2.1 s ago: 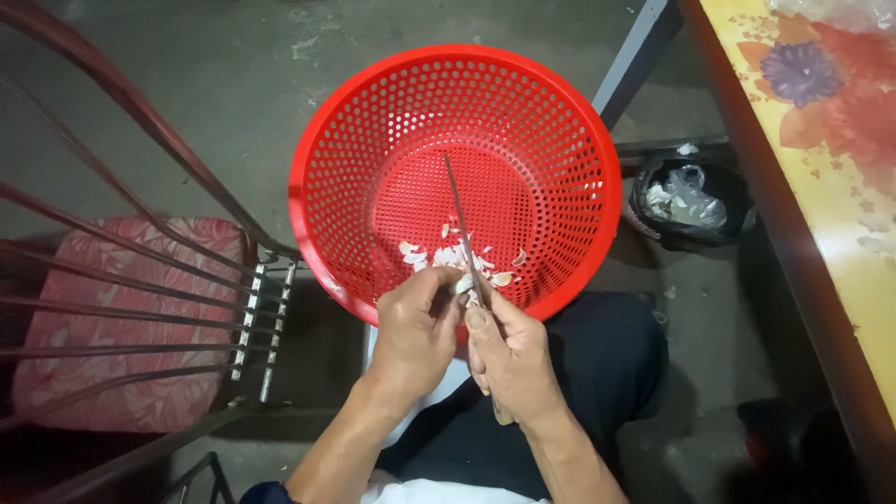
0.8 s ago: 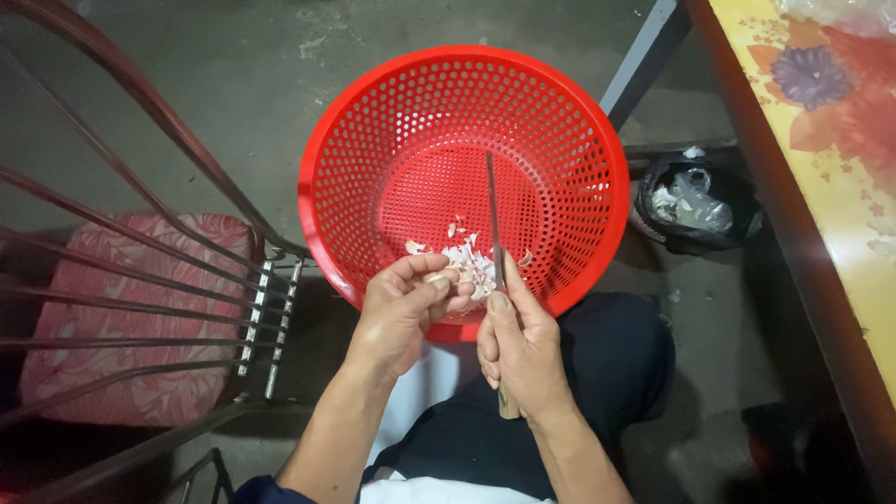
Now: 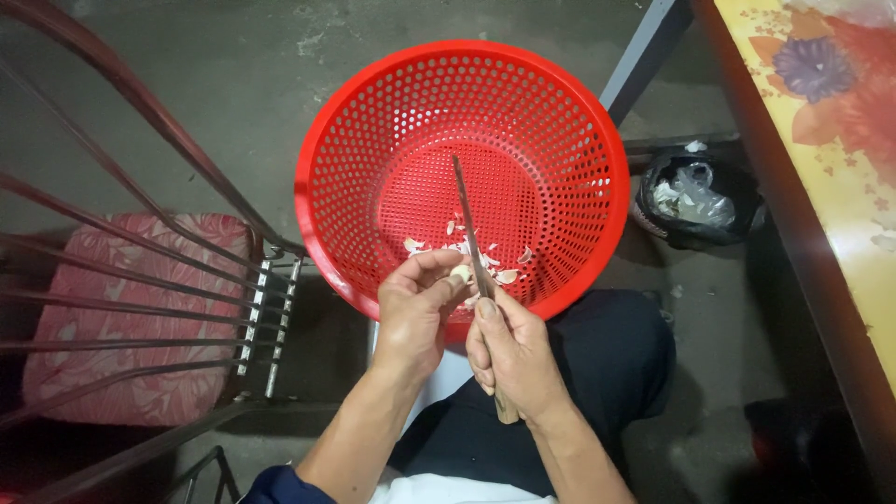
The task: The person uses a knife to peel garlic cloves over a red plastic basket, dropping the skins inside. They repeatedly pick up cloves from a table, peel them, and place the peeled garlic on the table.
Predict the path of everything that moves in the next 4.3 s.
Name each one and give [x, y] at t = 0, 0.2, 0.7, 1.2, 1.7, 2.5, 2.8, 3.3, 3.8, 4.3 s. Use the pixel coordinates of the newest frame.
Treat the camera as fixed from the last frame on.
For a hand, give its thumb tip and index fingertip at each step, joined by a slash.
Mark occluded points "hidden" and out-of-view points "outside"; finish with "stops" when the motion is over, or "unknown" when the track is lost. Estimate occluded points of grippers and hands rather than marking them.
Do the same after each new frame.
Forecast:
left hand: [461, 278]/[457, 256] [472, 280]/[469, 262] [464, 282]/[465, 263] [456, 288]/[453, 261] [453, 278]/[455, 258] [452, 289]/[455, 263] [439, 276]/[451, 249] [452, 279]/[452, 262] [459, 281]/[456, 273] [465, 283]/[456, 268]

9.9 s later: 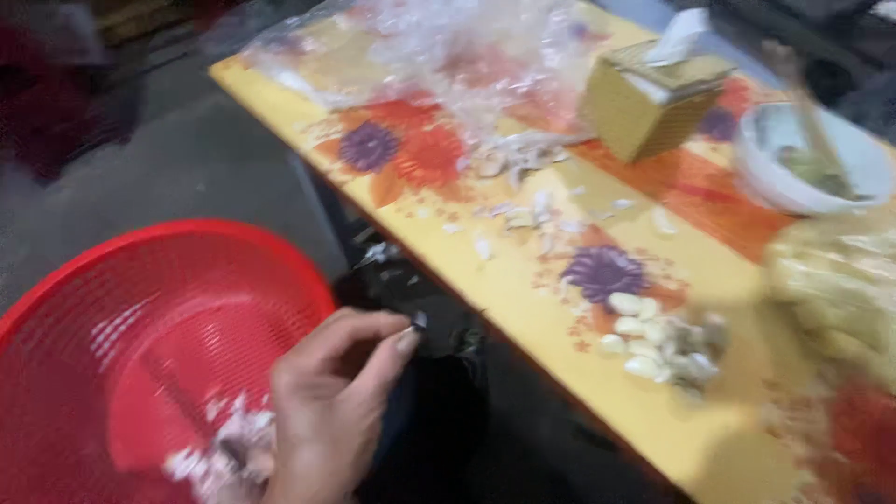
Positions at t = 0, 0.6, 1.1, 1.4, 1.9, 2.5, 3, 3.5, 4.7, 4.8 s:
knife with wooden handle: hidden [187, 480] [192, 490] [182, 500] outside outside outside stops
small slender garlic clove: [417, 323] [150, 498] [164, 501] [164, 496] outside outside outside outside stops
left hand: [411, 332]/[411, 331] [160, 500]/[138, 494] [180, 494]/[166, 491] [177, 492]/[165, 488] [169, 500]/[160, 494] outside outside [175, 501]/[156, 503] outside [173, 503]/[155, 501]

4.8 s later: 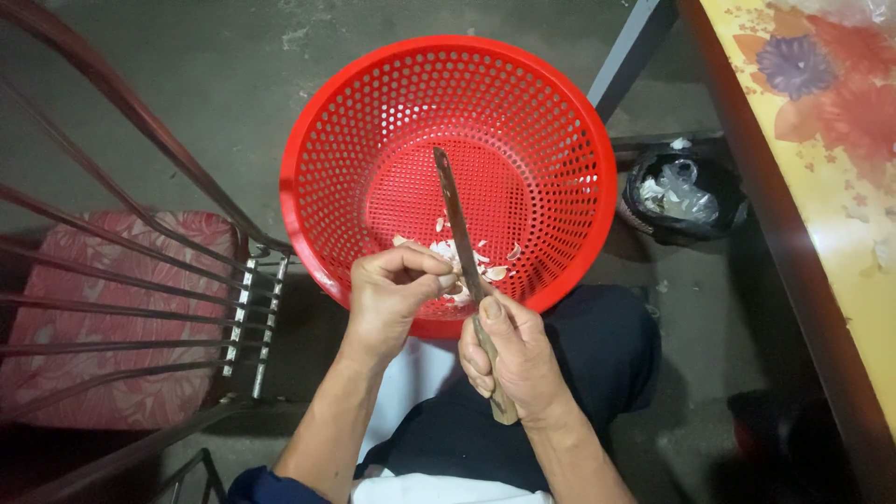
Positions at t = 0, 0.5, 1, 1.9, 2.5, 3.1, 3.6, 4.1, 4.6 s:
right hand: [482, 301]/[448, 281] [482, 297]/[454, 267] [483, 295]/[459, 265] [478, 304]/[448, 278] [467, 311]/[448, 266] [492, 300]/[479, 328] [475, 304]/[447, 279] [482, 298]/[482, 246] [470, 306]/[459, 258]

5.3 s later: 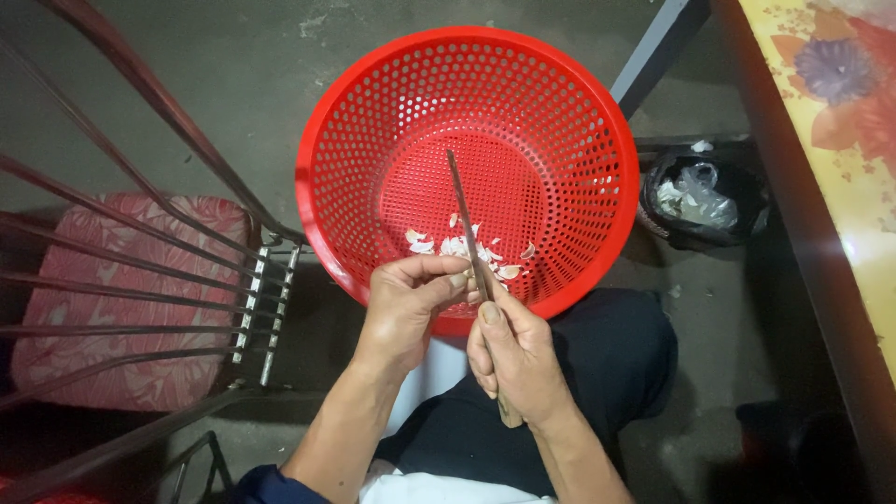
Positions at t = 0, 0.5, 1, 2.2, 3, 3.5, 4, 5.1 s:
right hand: [482, 308]/[471, 257] [493, 302]/[463, 307] [480, 312]/[460, 266] [472, 319]/[464, 263] [478, 306]/[469, 259] [480, 313]/[482, 255] [475, 314]/[476, 257] [470, 318]/[460, 264]

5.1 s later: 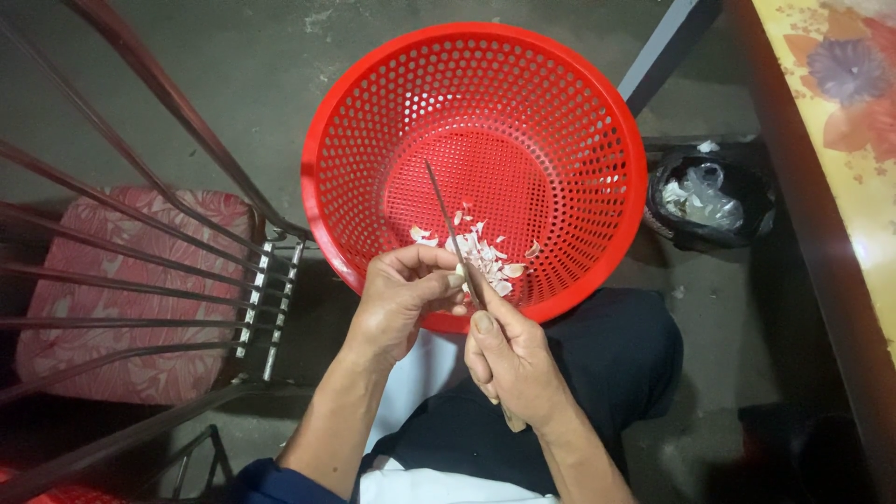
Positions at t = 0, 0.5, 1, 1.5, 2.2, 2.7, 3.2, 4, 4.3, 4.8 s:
knife with wooden handle: [470, 288] [472, 286] [473, 286] [487, 281] [469, 286] [473, 286] [479, 286] [471, 287] [472, 287] [487, 280]
right hand: [475, 317]/[465, 263] [471, 316]/[465, 264] [472, 312]/[464, 262] [483, 308]/[496, 250] [468, 318]/[464, 263] [469, 316]/[463, 261] [476, 316]/[477, 258] [468, 319]/[463, 262] [467, 318]/[463, 261] [480, 310]/[489, 251]

